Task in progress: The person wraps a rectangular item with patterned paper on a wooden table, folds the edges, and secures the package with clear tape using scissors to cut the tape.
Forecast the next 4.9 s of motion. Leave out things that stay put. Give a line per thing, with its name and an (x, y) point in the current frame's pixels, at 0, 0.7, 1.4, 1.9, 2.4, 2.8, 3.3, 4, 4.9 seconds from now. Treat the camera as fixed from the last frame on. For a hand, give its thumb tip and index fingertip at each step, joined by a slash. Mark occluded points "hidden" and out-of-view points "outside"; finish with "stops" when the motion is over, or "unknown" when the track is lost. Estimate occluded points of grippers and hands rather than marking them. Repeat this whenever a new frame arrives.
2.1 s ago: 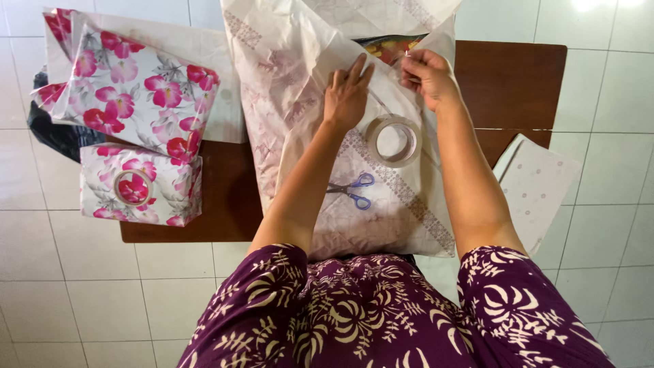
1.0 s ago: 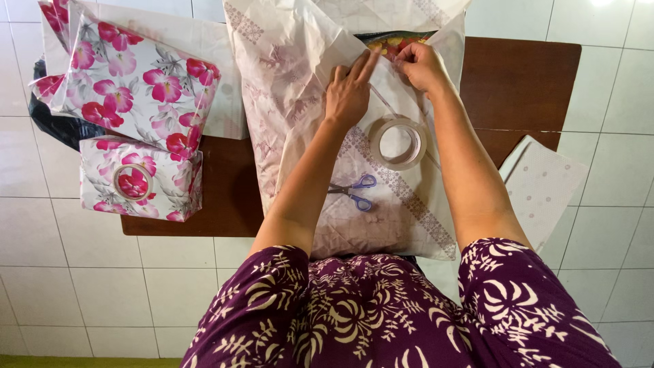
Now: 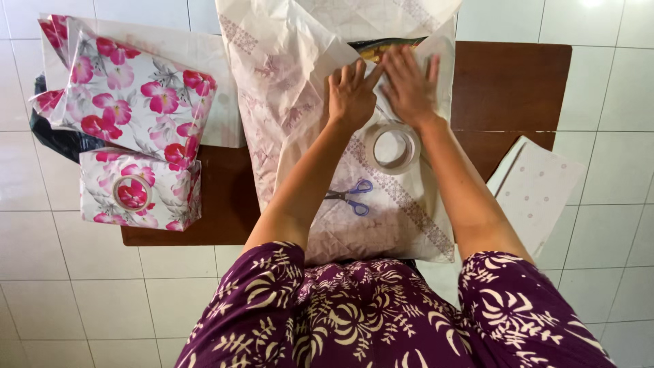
white patterned wrapping paper: (337, 138) (347, 137) (353, 139) (358, 140) (406, 142) (439, 143) (405, 181) (394, 174) (391, 182)
red floral item in plastic case: (383, 49) (383, 49) (383, 49) (384, 53) (474, 62) (526, 139) (479, 220) (444, 230) (377, 243)
roll of clear tape: (391, 147) (407, 141) (493, 168) (493, 168) (493, 168) hidden hidden hidden hidden
left hand: (366, 95)/(378, 65) (364, 117)/(364, 89) (308, 120)/(282, 105) (263, 115)/(245, 122) (327, 66)/(310, 63) (440, 29)/(419, 18) (423, 139)/(434, 113) (308, 200)/(298, 195) (311, 165)/(290, 134)
right hand: (381, 85)/(386, 53) (428, 137)/(438, 116) (461, 122)/(476, 110) (460, 109)/(429, 106) (485, 168)/(472, 149) (426, 224)/(425, 210) (348, 240)/(357, 226) (451, 221)/(449, 213) (359, 237)/(371, 223)

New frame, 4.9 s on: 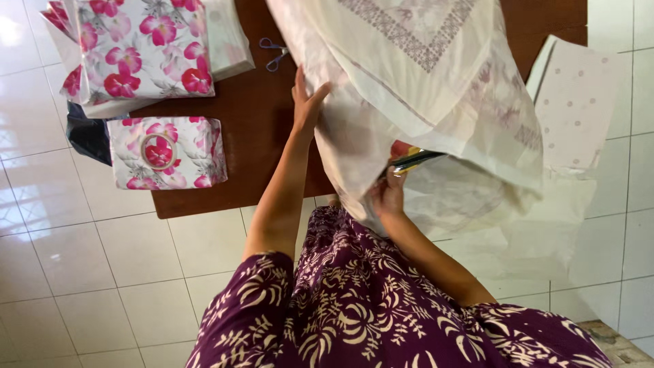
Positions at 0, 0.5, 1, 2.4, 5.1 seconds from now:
white patterned wrapping paper: (414, 92) (412, 105) (423, 147) (423, 189) (374, 228)
red floral item in plastic case: (409, 155) (381, 159) (395, 160) (385, 261) (385, 261)
left hand: (327, 90)/(301, 69) (350, 137)/(318, 107) (358, 158)/(360, 147) (476, 268)/(475, 264) (304, 173)/(306, 171)
right hand: (389, 169)/(399, 157) (382, 183)/(383, 181) (494, 199)/(504, 173) (464, 213)/(476, 187) (356, 167)/(353, 163)

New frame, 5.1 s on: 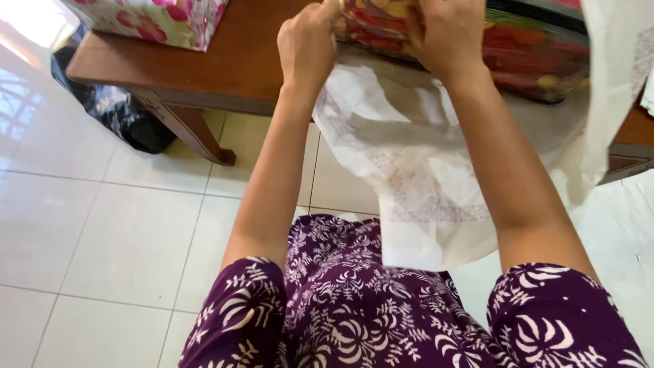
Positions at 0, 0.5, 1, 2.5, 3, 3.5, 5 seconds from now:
white patterned wrapping paper: (429, 153) (466, 171) (447, 167) (519, 217) (510, 183) (484, 187) (511, 175)
left hand: (326, 20)/(333, 12) (367, 112)/(373, 107) (337, 89)/(326, 77) (353, 110)/(354, 95) (354, 99)/(362, 85) (380, 115)/(389, 109) (402, 104)/(425, 90)
right hand: (421, 22)/(421, 3) (390, 40)/(377, 34) (397, 63)/(395, 69) (391, 207)/(397, 203) unknown

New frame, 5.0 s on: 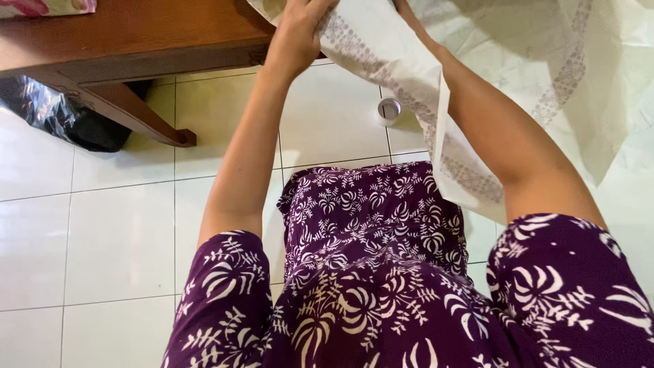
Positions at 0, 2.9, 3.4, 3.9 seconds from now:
white patterned wrapping paper: (450, 72) (485, 74) (492, 80) (497, 99)
right hand: (376, 31)/(384, 5) (351, 70)/(342, 83) (370, 94)/(364, 97) (395, 41)/(419, 20)

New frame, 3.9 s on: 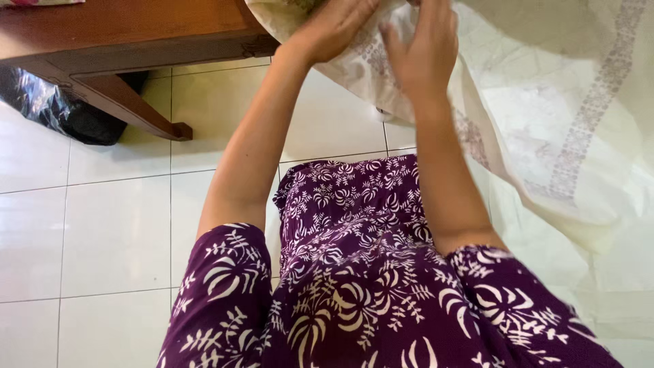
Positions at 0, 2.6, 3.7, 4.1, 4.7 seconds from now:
white patterned wrapping paper: (490, 92) (504, 71) (462, 48) (510, 41) (529, 39)
right hand: (387, 32)/(411, 10) (363, 14)/(368, 4) unknown

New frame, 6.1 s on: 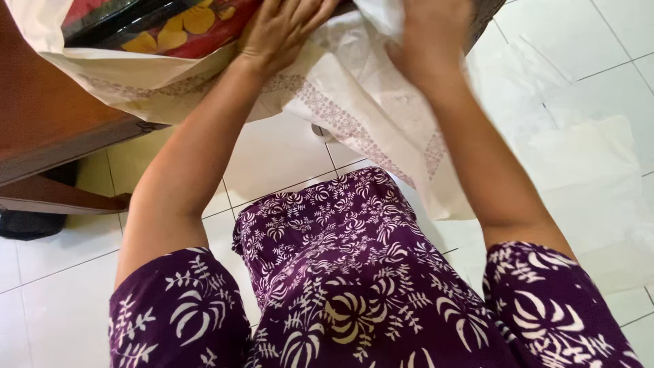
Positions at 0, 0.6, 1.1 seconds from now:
white patterned wrapping paper: (342, 87) (356, 70) (337, 97)
left hand: (304, 26)/outside (304, 16)/outside (307, 11)/(309, 4)

